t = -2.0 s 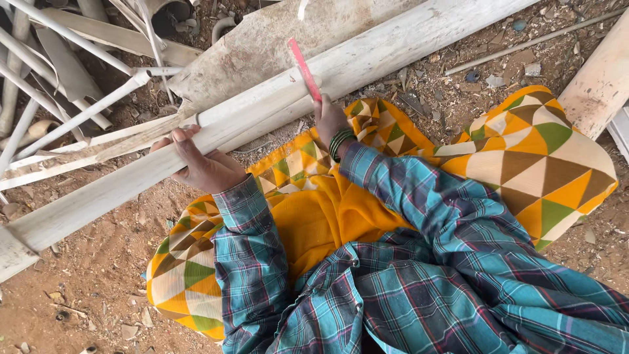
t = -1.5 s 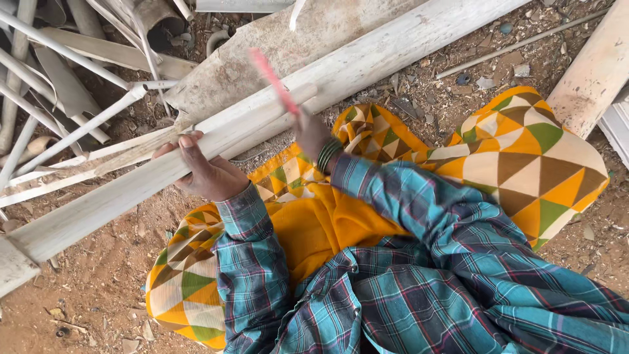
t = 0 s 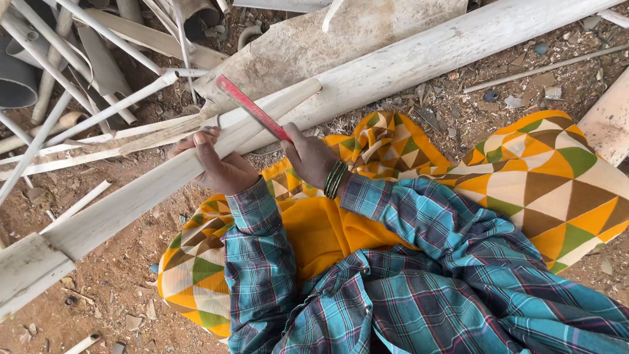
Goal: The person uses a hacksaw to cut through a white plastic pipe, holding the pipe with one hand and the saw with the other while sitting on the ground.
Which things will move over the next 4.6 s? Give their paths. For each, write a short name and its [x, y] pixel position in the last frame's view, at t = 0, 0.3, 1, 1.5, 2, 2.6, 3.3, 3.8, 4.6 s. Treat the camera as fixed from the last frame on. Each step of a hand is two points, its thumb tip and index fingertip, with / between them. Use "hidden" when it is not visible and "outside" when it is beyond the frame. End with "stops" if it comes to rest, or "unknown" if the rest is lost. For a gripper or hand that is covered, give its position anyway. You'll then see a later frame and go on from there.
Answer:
red hacksaw blade: [271, 126] [299, 111] [318, 99] [280, 111] [259, 122] [328, 98] [300, 99] [327, 99] [318, 100]
left hand: [198, 138]/[195, 144] [199, 137]/[197, 146] [195, 137]/[190, 146] [197, 134]/[193, 141] [215, 132]/[209, 139] [221, 130]/[211, 138] [218, 127]/[208, 134] [218, 127]/[210, 134] [212, 128]/[206, 133]
right hand: [292, 142]/[295, 132] [306, 126]/[307, 122] [314, 117]/[318, 112] [296, 133]/[300, 122] [291, 140]/[293, 128] [316, 118]/[319, 106] [309, 125]/[312, 114] [315, 118]/[321, 108] [310, 121]/[316, 111]

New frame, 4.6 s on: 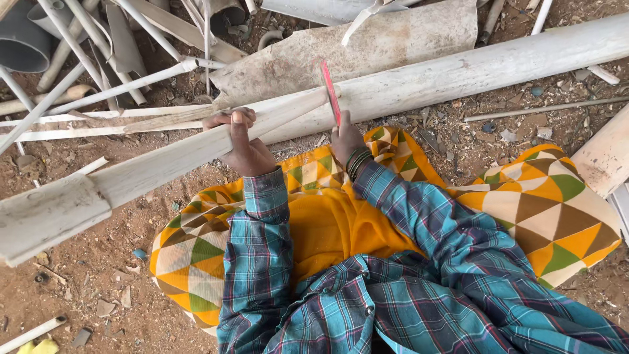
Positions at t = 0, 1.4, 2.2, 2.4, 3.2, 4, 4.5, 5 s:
red hacksaw blade: [334, 105] [282, 111] [304, 83] [343, 107] [345, 116] [314, 101] [324, 100] [352, 116]
tapered white plastic pipe piece: [162, 165] [167, 175] [156, 75] [149, 96] [126, 107] [219, 152] [134, 98] [140, 97]
left hand: [239, 114]/[231, 119] [256, 111]/[246, 117] [275, 62]/[264, 70] [270, 69]/[258, 77] [249, 70]/[239, 83] [304, 82]/[292, 87] [233, 71]/[226, 79] [240, 70]/[239, 75]
right hand: [324, 125]/[330, 116] [306, 149]/[309, 132] [316, 121]/[320, 106] [332, 112]/[338, 100] [332, 124]/[337, 116] [317, 126]/[322, 111] [324, 126]/[329, 114] [334, 125]/[338, 114]

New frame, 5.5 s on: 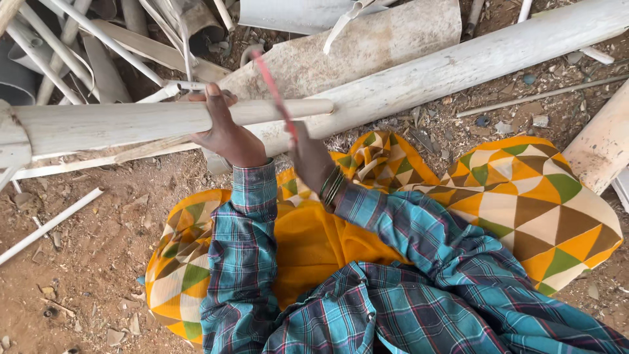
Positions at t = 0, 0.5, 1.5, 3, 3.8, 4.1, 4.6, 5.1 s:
red hacksaw blade: [284, 114] [274, 111] [329, 114] [305, 112] [301, 121] [299, 111] [319, 118] [324, 116]
tapered white plastic pipe piece: [108, 125] [110, 125] [109, 114] [132, 95] [135, 88] [108, 92] [103, 123] [111, 120]
left hand: [211, 84]/[202, 85] [219, 85]/[215, 93] [224, 81]/[228, 98] [226, 73]/[232, 92] [242, 79]/[239, 91] [222, 82]/[219, 91] [234, 92]/[220, 97] [236, 97]/[224, 97]
right hand: [299, 143]/[300, 129] [292, 141]/[293, 127] [316, 124]/[317, 117] [306, 131]/[307, 121] [298, 140]/[300, 129] [295, 134]/[295, 128] [310, 125]/[310, 122] [315, 127]/[314, 120]

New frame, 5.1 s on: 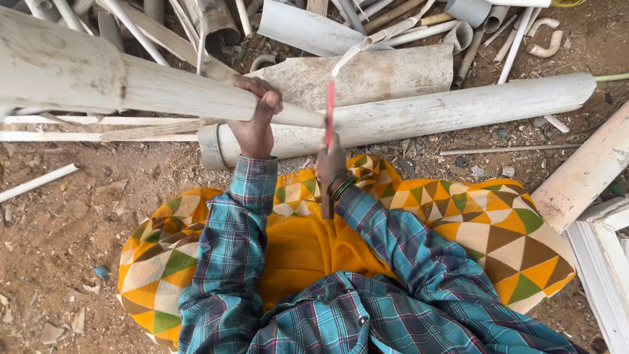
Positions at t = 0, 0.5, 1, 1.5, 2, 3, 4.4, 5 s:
red hacksaw blade: [328, 136] [305, 111] [303, 114] [327, 128] [329, 132] [300, 122] [333, 133] [302, 115]
left hand: [273, 94]/[259, 93] [280, 108]/[265, 101] [277, 108]/[261, 101] [276, 108]/[262, 101] [268, 104]/[254, 99] [266, 100]/[254, 95] [277, 102]/[261, 98] [279, 102]/[265, 99]
right hand: [319, 144]/[318, 138] [312, 137]/[316, 133] [312, 138]/[313, 136] [321, 135]/[323, 136] [319, 135]/[320, 135] [304, 144]/[305, 140] [323, 134]/[323, 133] [306, 139]/[305, 137]

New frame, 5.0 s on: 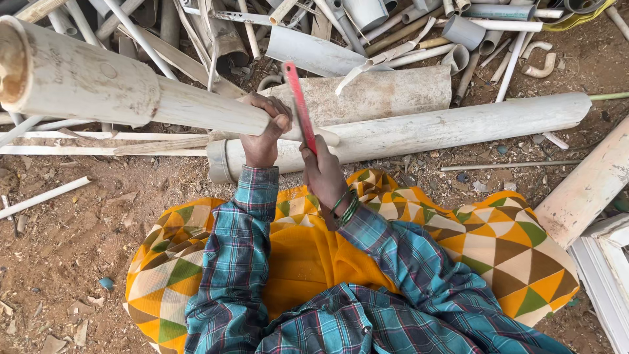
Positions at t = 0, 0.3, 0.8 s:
red hacksaw blade: [306, 128] [321, 129] [306, 124]

